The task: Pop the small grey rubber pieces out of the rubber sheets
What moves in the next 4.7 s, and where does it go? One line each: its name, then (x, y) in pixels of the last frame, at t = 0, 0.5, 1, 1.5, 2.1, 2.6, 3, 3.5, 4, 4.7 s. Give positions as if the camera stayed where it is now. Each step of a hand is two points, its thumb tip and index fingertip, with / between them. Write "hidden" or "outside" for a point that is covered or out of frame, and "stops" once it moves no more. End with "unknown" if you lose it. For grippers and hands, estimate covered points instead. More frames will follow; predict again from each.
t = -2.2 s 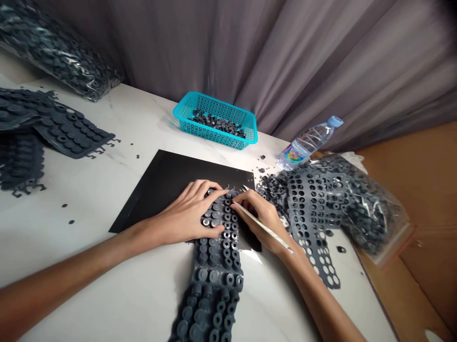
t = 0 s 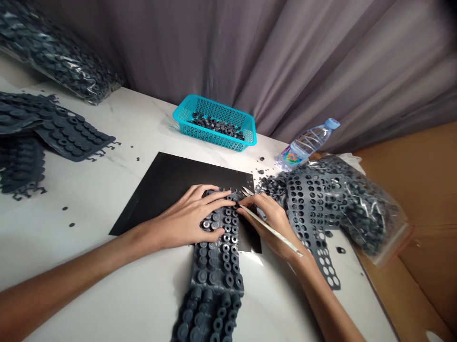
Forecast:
grey rubber sheet with rows of round pieces: (218, 270) (218, 271) (218, 270) (218, 270) (218, 270) (216, 270) (214, 260) (215, 216) (217, 193) (216, 189)
long pale pointed stick: (270, 229) (267, 234) (267, 228) (271, 229) (268, 232) (288, 212) (287, 218) (270, 229) (272, 228) (270, 235)
left hand: (219, 230)/(234, 205) (220, 230)/(234, 205) (221, 228)/(235, 204) (219, 228)/(235, 204) (220, 228)/(233, 204) (221, 228)/(233, 193) (222, 219)/(222, 177) (222, 180)/(218, 155) (220, 164)/(215, 163) (211, 207)/(209, 199)
right hand: (241, 209)/(241, 208) (240, 207)/(236, 201) (240, 205)/(236, 198) (243, 210)/(240, 207) (240, 207)/(236, 200) (277, 190)/(278, 185) (278, 191)/(274, 186) (248, 206)/(240, 205) (252, 201)/(246, 197) (247, 208)/(247, 205)

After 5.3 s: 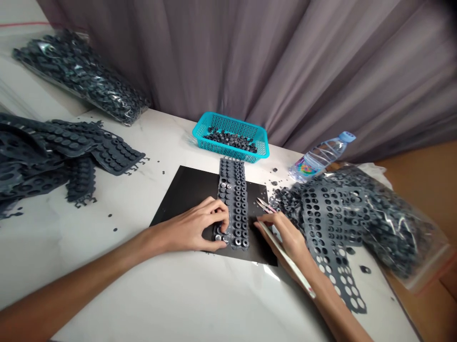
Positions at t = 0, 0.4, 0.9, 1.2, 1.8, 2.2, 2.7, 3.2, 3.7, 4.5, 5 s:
long pale pointed stick: (286, 258) (272, 277) (274, 283) (273, 287) (266, 293) (272, 290) (269, 290) (267, 288) (271, 289) (262, 293) (272, 291)
right hand: (260, 226)/(258, 221) (235, 250)/(234, 245) (236, 251)/(233, 248) (236, 252)/(231, 246) (233, 251)/(227, 239) (236, 257)/(233, 249) (234, 251)/(226, 240) (234, 245)/(229, 234) (235, 253)/(233, 248) (233, 245)/(231, 236) (235, 252)/(231, 242)

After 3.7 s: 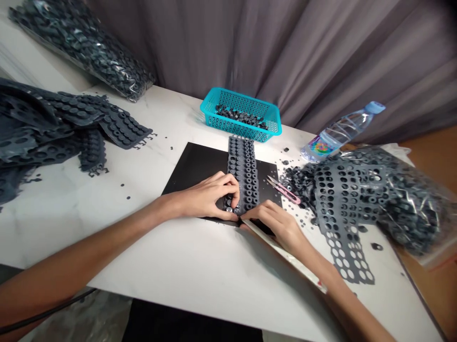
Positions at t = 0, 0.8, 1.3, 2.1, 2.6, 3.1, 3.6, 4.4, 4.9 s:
long pale pointed stick: (283, 254) (273, 258) (285, 255) (289, 251) (286, 253) (283, 257) (299, 237) (288, 250) (283, 256)
right hand: (247, 223)/(244, 219) (244, 216)/(242, 208) (247, 222)/(242, 213) (247, 225)/(246, 218) (246, 222)/(242, 214) (245, 220)/(240, 212) (265, 204)/(260, 195) (248, 228)/(243, 221) (248, 222)/(239, 214)

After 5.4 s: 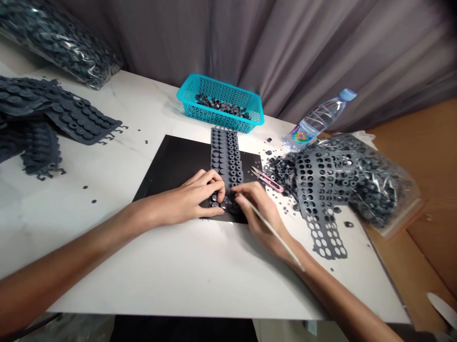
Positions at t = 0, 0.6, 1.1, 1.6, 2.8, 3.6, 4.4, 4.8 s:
long pale pointed stick: (271, 230) (275, 235) (272, 233) (276, 234) (278, 234) (283, 236) (287, 232) (287, 231)
left hand: (224, 210)/(220, 204) (217, 206)/(204, 191) (220, 201)/(213, 197) (228, 205)/(224, 184) (232, 201)/(224, 184) (232, 198)/(223, 184) stops
right hand: (242, 196)/(235, 189) (237, 211)/(235, 206) (237, 210)/(234, 206) (240, 206)/(240, 203) (239, 207)/(235, 198) (243, 211)/(238, 206) stops

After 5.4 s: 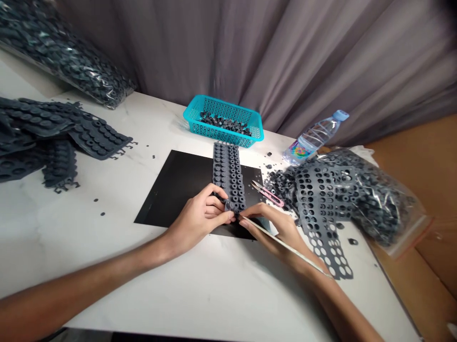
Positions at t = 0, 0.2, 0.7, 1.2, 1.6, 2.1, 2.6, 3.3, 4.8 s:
long pale pointed stick: (286, 246) (284, 249) (282, 253) (277, 253) (281, 243) (280, 245) (277, 252) (286, 244) (280, 245)
right hand: (246, 223)/(242, 219) (245, 224)/(241, 215) (244, 220)/(237, 213) (243, 216)/(237, 208) (245, 222)/(242, 216) (243, 223)/(239, 217) (243, 221)/(234, 211) (248, 221)/(245, 209) (250, 209)/(244, 201)

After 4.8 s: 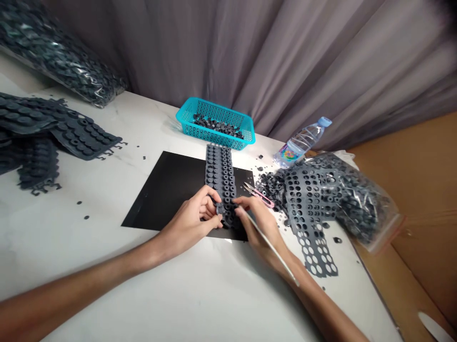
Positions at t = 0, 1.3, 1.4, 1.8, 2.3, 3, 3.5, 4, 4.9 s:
long pale pointed stick: (269, 244) (285, 234) (284, 236) (278, 247) (276, 250) (276, 254) (267, 259) (270, 256) (268, 254)
left hand: (224, 216)/(219, 204) (225, 217)/(221, 200) (225, 218)/(221, 199) (226, 218)/(222, 197) (228, 213)/(222, 207) stops
right hand: (240, 209)/(235, 202) (256, 205)/(256, 200) (256, 205)/(257, 203) (243, 216)/(243, 215) (240, 218)/(241, 215) (235, 228)/(234, 223) (232, 225)/(228, 212) (239, 213)/(235, 205) (232, 223)/(229, 214)

